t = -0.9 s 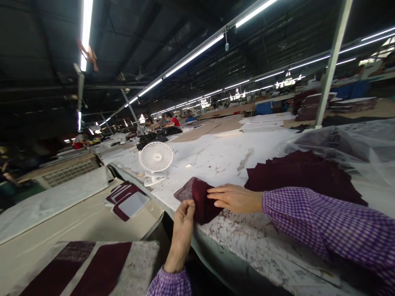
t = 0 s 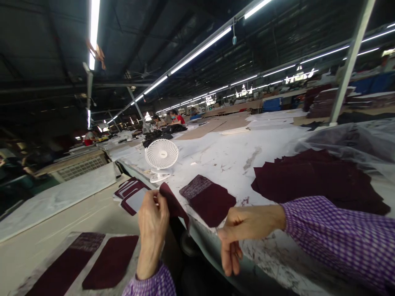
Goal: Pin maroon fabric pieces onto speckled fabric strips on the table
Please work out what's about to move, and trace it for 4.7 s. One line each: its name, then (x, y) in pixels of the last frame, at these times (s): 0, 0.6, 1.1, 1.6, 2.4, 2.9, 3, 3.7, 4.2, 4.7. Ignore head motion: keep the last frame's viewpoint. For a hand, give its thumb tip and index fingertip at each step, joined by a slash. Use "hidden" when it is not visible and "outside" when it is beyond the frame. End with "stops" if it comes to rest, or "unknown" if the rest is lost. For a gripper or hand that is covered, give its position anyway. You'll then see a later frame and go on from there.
maroon fabric piece: (175, 206) (209, 227) (180, 206) (209, 205) (232, 225) (238, 222) (239, 222) (237, 222) (238, 222) (233, 222)
left hand: (161, 195)/(162, 195) (194, 222)/(200, 219) (163, 187)/(164, 188) (195, 209)/(201, 209) (217, 197)/(219, 193) (222, 197)/(227, 197) (222, 197)/(227, 198) (221, 198)/(230, 197) (221, 198)/(229, 197) (207, 203)/(213, 206)
right hand: (217, 229)/(228, 269) (213, 192)/(202, 208) (214, 190)/(214, 210) (219, 182)/(195, 215) (231, 216)/(227, 214) (238, 188)/(232, 190) (237, 189)/(232, 192) (236, 193)/(235, 195) (236, 193)/(228, 195) (241, 197)/(225, 197)

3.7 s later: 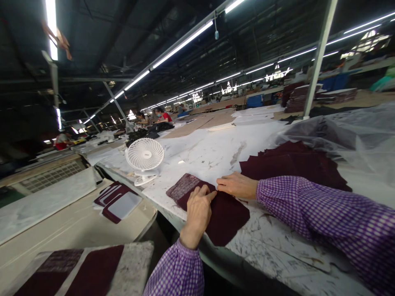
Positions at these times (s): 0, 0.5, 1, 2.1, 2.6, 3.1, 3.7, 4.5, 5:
maroon fabric piece: (194, 194) (194, 194) (194, 194) (194, 194) (194, 194) (194, 194) (194, 194) (199, 196) (204, 200)
left hand: (209, 195)/(218, 194) (209, 196)/(217, 194) (195, 203)/(201, 205) (181, 207)/(186, 209) (183, 207)/(187, 208) (190, 206)/(194, 209) (194, 222)/(190, 212) (193, 205)/(195, 208) (198, 199)/(197, 197)
right hand: (223, 188)/(223, 191) (223, 189)/(215, 192) (228, 193)/(213, 194) (216, 197)/(197, 202) (218, 196)/(197, 202) (218, 195)/(197, 203) (212, 202)/(201, 194) (233, 168)/(224, 165) (202, 187)/(197, 189)

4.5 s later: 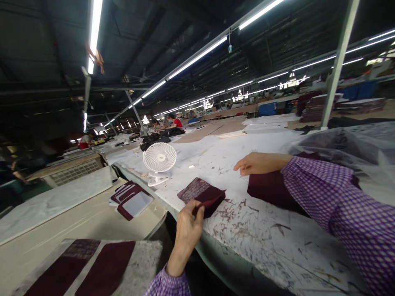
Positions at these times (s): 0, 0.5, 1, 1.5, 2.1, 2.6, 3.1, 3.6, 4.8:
maroon fabric piece: (210, 200) (214, 205) (154, 201) (189, 205) (204, 216) (195, 195) (177, 204) (177, 205) (173, 229)
left hand: (204, 208)/(206, 211) (209, 203)/(208, 201) (147, 201)/(145, 199) (187, 201)/(188, 203) (196, 204)/(203, 213) (187, 189)/(190, 203) (162, 198)/(164, 199) (161, 199)/(163, 200) (155, 223)/(161, 221)
right hand: (244, 175)/(235, 172) (213, 191)/(208, 193) (210, 203)/(208, 198) (206, 194)/(207, 200) (209, 213)/(202, 207) (216, 198)/(216, 200) (208, 214)/(203, 206) (199, 197)/(194, 186) (197, 180)/(203, 188)

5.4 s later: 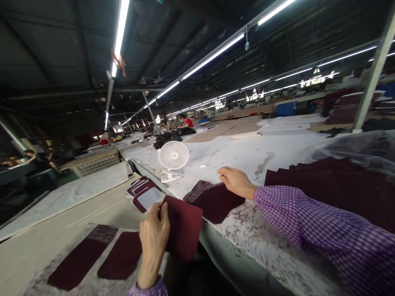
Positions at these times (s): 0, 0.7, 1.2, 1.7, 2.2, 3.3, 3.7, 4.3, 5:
maroon fabric piece: (183, 228) (225, 238) (242, 229) (243, 225) (244, 226) (241, 228) (242, 229) (242, 230) (241, 232)
left hand: (164, 203)/(165, 207) (203, 231)/(209, 222) (223, 203)/(226, 196) (223, 203)/(231, 200) (223, 202)/(231, 200) (220, 205)/(227, 206) (217, 208)/(224, 210) (211, 214)/(215, 215) (207, 215)/(211, 218)
right hand: (220, 180)/(216, 179) (214, 206)/(210, 209) (232, 204)/(229, 206) (238, 190)/(233, 193) (237, 191)/(233, 195) (242, 199)/(230, 201) (243, 202)/(228, 204) (240, 208)/(218, 209) (237, 210)/(215, 213)

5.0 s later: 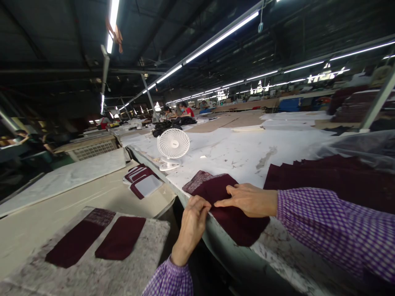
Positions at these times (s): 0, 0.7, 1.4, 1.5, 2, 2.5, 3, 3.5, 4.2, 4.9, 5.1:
maroon fabric piece: (241, 224) (240, 222) (239, 217) (239, 215) (288, 184) (300, 185) hidden hidden hidden hidden hidden
maroon fabric piece: (215, 187) (215, 187) (215, 187) (215, 187) (215, 187) (232, 197) (233, 196) (223, 190) (239, 206) (241, 218) (242, 218)
left hand: (207, 206)/(212, 209) (213, 215)/(218, 204) (215, 209)/(218, 205) (213, 206)/(217, 201) (210, 197)/(213, 198) (227, 182)/(226, 181) (223, 178)/(226, 178) (214, 176)/(211, 170) (195, 168)/(213, 182) (228, 192)/(234, 190) (229, 191)/(235, 192)
right hand: (238, 202)/(216, 204) (241, 202)/(218, 199) (237, 193)/(233, 191) (239, 191)/(236, 191) (297, 161)/(291, 163) (304, 150)/(292, 151) (245, 169)/(243, 156) (243, 161)/(239, 157) (233, 191)/(224, 180) (244, 190)/(238, 191) (244, 190)/(240, 195)

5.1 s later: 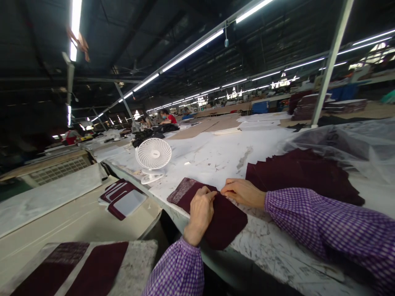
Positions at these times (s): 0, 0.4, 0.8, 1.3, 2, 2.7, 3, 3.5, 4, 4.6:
maroon fabric piece: (225, 222) (225, 222) (225, 222) (220, 223) (218, 223) (218, 226) (217, 225) (216, 227) (220, 222) (218, 221)
left hand: (213, 195)/(218, 195) (213, 197)/(220, 197) (211, 198)/(217, 197) (201, 202)/(207, 205) (195, 208)/(200, 209) (188, 212)/(190, 214) (187, 214)/(191, 215) (182, 219)/(187, 208) (189, 224)/(193, 212) (188, 204)/(192, 198)
right hand: (226, 192)/(223, 197) (226, 191)/(219, 193) (224, 194)/(215, 195) (228, 196)/(213, 199) (223, 200)/(203, 204) (216, 203)/(197, 207) (216, 202)/(195, 208) (209, 205)/(190, 212) (213, 204)/(210, 199) (212, 202)/(210, 202)

